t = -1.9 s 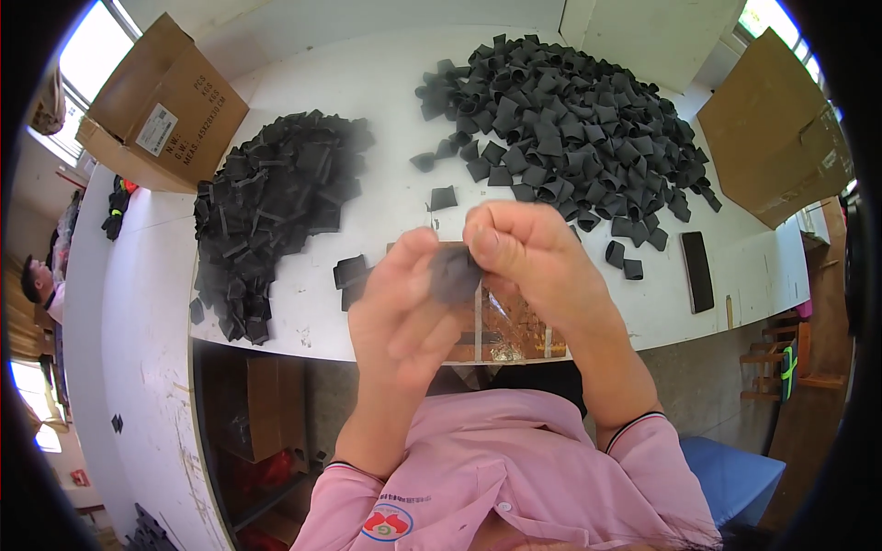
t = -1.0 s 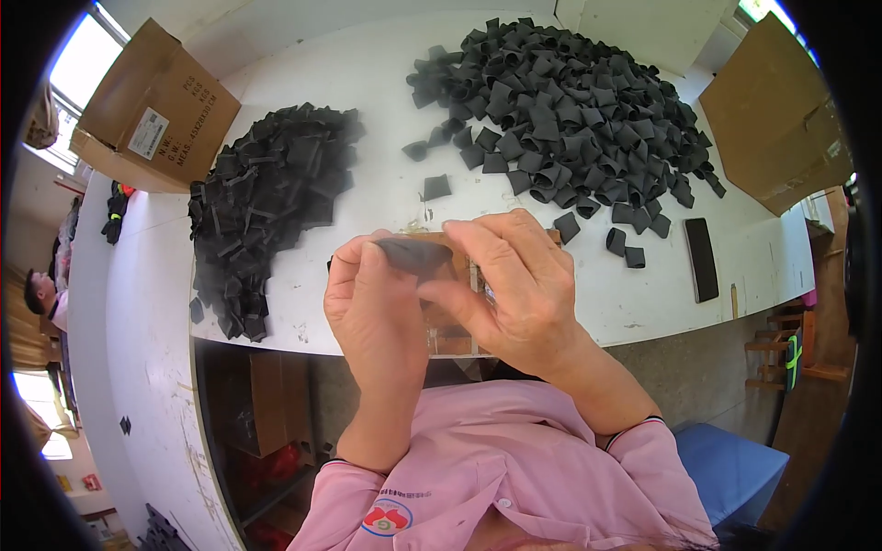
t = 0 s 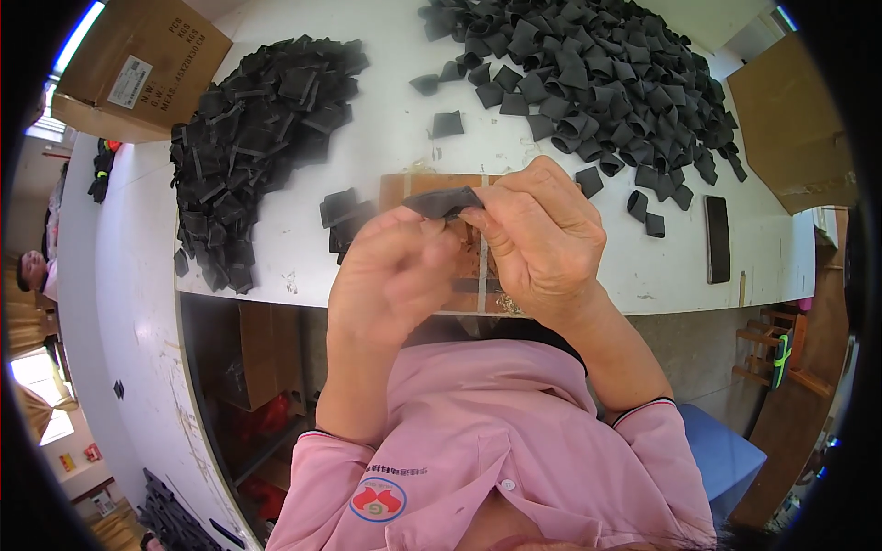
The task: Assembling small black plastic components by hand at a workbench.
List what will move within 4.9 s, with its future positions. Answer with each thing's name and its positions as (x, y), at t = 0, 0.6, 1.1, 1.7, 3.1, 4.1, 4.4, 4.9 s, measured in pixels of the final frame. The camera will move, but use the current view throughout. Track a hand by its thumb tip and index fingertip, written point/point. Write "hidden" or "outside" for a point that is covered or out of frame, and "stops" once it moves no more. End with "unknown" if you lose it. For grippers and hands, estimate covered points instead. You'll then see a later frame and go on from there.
small black fabric sleeve: hidden (394, 241) (483, 273) (491, 250) (478, 219) (481, 198) (462, 205) (449, 203)
left hand: (426, 222)/(450, 222) (386, 247)/(377, 237) (454, 283)/(455, 247) (473, 275)/(469, 274) (444, 202)/(435, 153) (454, 207)/(456, 194) (452, 208)/(447, 196) (439, 208)/(437, 200)
right hand: (473, 216)/(489, 209) (586, 131)/(554, 132) (488, 269)/(482, 267) (502, 267)/(519, 251) (488, 201)/(497, 186) (483, 226)/(478, 204) (479, 223)/(482, 207) (473, 221)/(491, 221)

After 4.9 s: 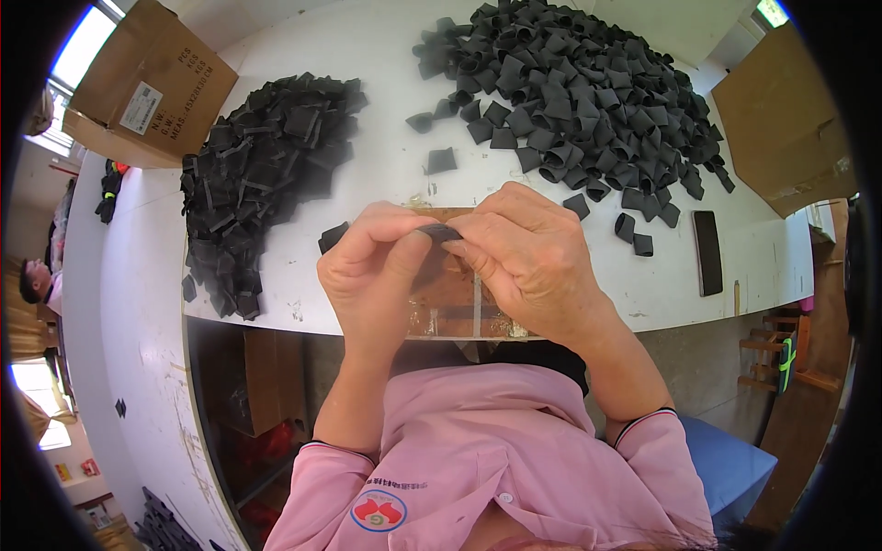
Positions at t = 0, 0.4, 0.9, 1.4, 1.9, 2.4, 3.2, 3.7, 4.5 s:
small black fabric sleeve: (438, 234) (438, 240) (463, 241) (548, 48) hidden hidden hidden hidden hidden
small black fabric sleeve: hidden hidden hidden (421, 258) (425, 276) (472, 315) (469, 294) (444, 240) (427, 235)
left hand: (429, 239)/(428, 232) (426, 245)/(429, 230) (429, 239)/(440, 217) (403, 236)/(394, 224) (422, 288)/(432, 284) (443, 303)/(446, 293) (460, 298)/(455, 278) (407, 243)/(423, 212) (373, 233)/(396, 229)
right hand: (461, 250)/(477, 249) (464, 248)/(477, 240) (464, 253)/(475, 243) (527, 128)/(531, 122) (468, 284)/(451, 305) (485, 296)/(472, 299) (485, 289)/(480, 287) (460, 208)/(463, 246) (463, 240)/(466, 222)

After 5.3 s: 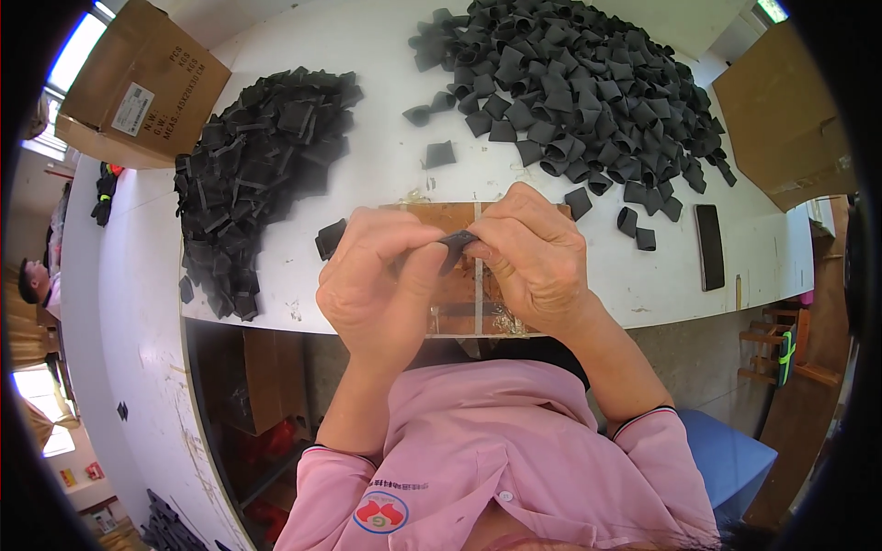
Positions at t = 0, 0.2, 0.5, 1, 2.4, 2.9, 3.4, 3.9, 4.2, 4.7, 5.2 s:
small black fabric sleeve: hidden hidden (422, 258) hidden (496, 306) (471, 273) (476, 284) (471, 277) (469, 286) (463, 241) (426, 227)
left hand: (439, 245)/(430, 229) (444, 244)/(436, 224) (428, 265)/(417, 250) (404, 256)/(399, 254) (468, 293)/(473, 294) (468, 289)/(465, 287) (458, 281)/(458, 281) (455, 278)/(449, 269) (455, 289)/(454, 273) (418, 234)/(430, 214) (402, 226)/(413, 218)
right hand: (467, 249)/(484, 244) (466, 242)/(479, 234) (540, 186)/(516, 193) (465, 299)/(470, 309) (502, 267)/(493, 270) (480, 288)/(486, 277) (491, 276)/(497, 268) (480, 278)/(485, 272) (487, 281)/(483, 287) (465, 204)/(469, 238) (453, 256)/(472, 221)

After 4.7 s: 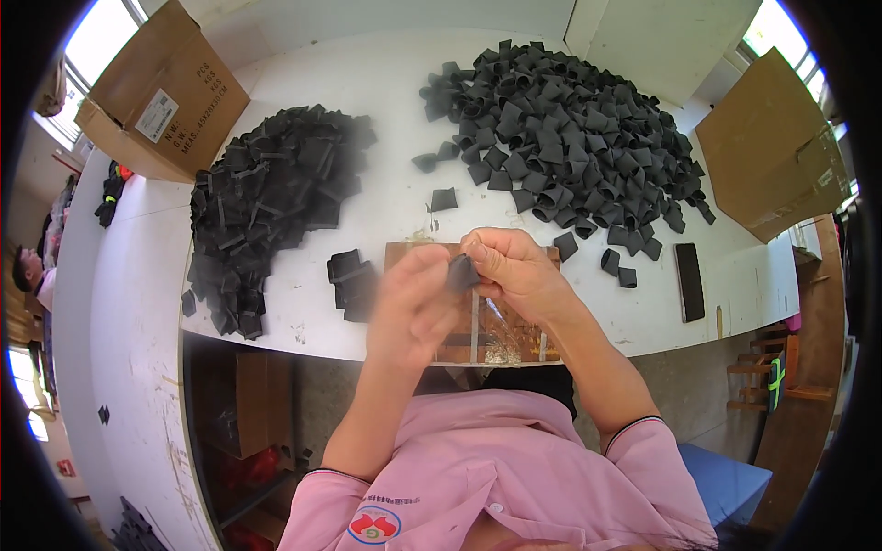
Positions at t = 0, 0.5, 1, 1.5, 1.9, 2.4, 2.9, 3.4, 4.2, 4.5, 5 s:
small black fabric sleeve: (463, 273) (438, 258) (443, 266) hidden hidden hidden hidden hidden hidden hidden hidden
small black fabric sleeve: hidden hidden hidden (418, 297) (467, 320) (451, 310) (463, 322) (455, 267) (471, 269) (435, 255) (453, 264)
left hand: (427, 264)/(438, 248) (417, 254)/(427, 249) (408, 278)/(406, 271) (418, 318)/(417, 305) (439, 332)/(435, 317) (448, 331)/(444, 324) (448, 328)/(446, 308) (420, 269)/(436, 245) (443, 255)/(442, 244) (393, 248)/(416, 245) (442, 262)/(438, 250)
right hand: (468, 240)/(469, 269) (457, 282)/(474, 254) (472, 272)/(479, 262) (462, 316)/(461, 322) (478, 313)/(474, 304) (462, 331)/(466, 313) (474, 322)/(463, 318) (468, 241)/(470, 274) (461, 285)/(472, 255) (468, 267)/(476, 250) (463, 278)/(474, 261)

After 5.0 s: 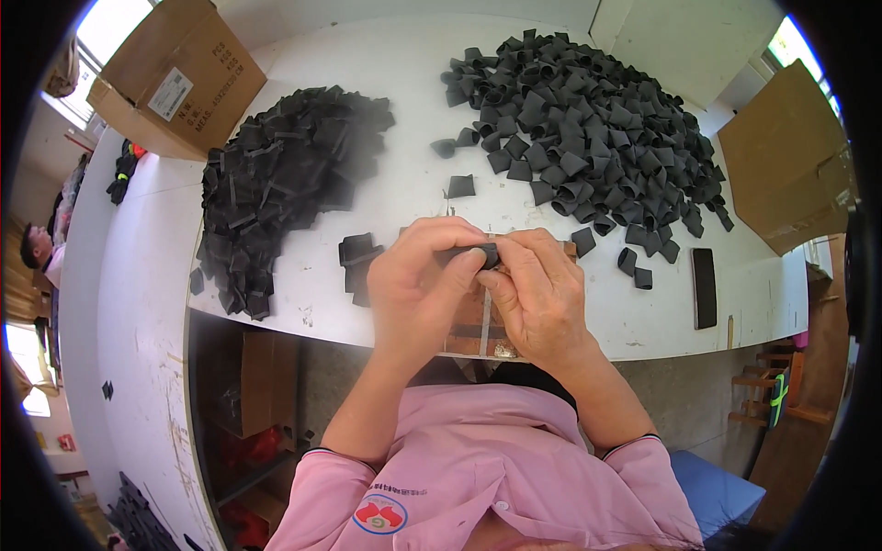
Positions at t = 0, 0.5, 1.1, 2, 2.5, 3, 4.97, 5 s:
small black fabric sleeve: (477, 255) (605, 110) hidden hidden hidden hidden hidden hidden
small black fabric sleeve: hidden (373, 269) (450, 313) (488, 314) (486, 309) (523, 303) (501, 261) (497, 263)
left hand: (464, 251)/(461, 239) (390, 278)/(380, 270) (437, 315)/(429, 311) (471, 316)/(469, 315) (469, 307)/(458, 288) (441, 288)/(444, 278) (477, 262)/(479, 230) (474, 262)/(476, 235)
right hand: (484, 270)/(497, 252) (585, 193)/(557, 205) (452, 328)/(465, 308) (481, 335)/(495, 301) (498, 305)/(502, 291) (542, 288)/(527, 314) (490, 266)/(502, 243) (486, 275)/(500, 247)

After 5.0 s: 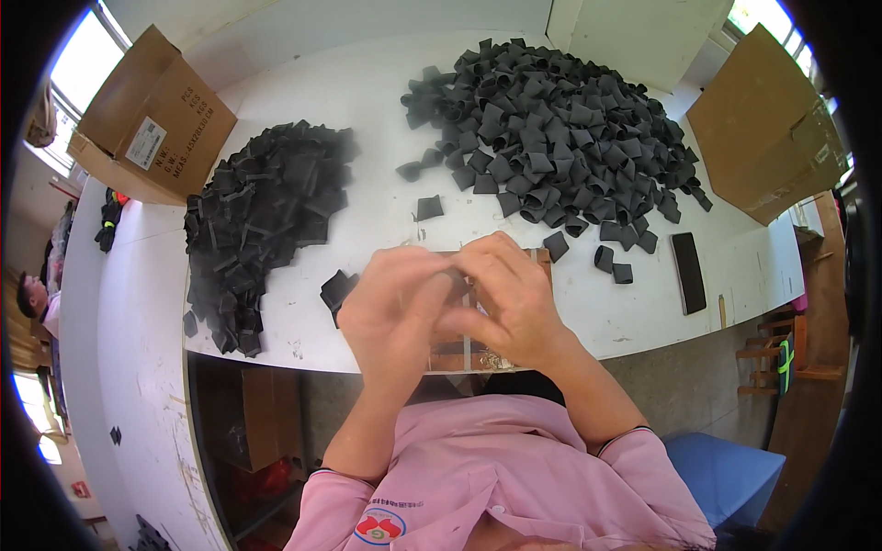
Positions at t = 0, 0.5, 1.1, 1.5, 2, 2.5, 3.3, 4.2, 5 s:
small black fabric sleeve: (456, 282) (437, 285) (450, 271) (557, 100) hidden hidden hidden hidden hidden
small black fabric sleeve: hidden hidden hidden (353, 288) (376, 290) (438, 302) (427, 275) (434, 281) (432, 288)
left hand: (433, 284)/(432, 259) (406, 289)/(412, 269) (450, 286)/(452, 296) (350, 294)/(340, 277) (361, 293)/(361, 292) (425, 316)/(423, 311) (394, 285)/(403, 259) (413, 285)/(417, 279) (404, 273)/(402, 271)
right hand: (447, 295)/(458, 267) (462, 293)/(469, 280) (464, 284)/(473, 279) (537, 195)/(514, 203) (445, 336)/(446, 331) (460, 316)/(461, 311) (444, 252)/(451, 282) (444, 301)/(450, 273) (463, 294)/(461, 268)

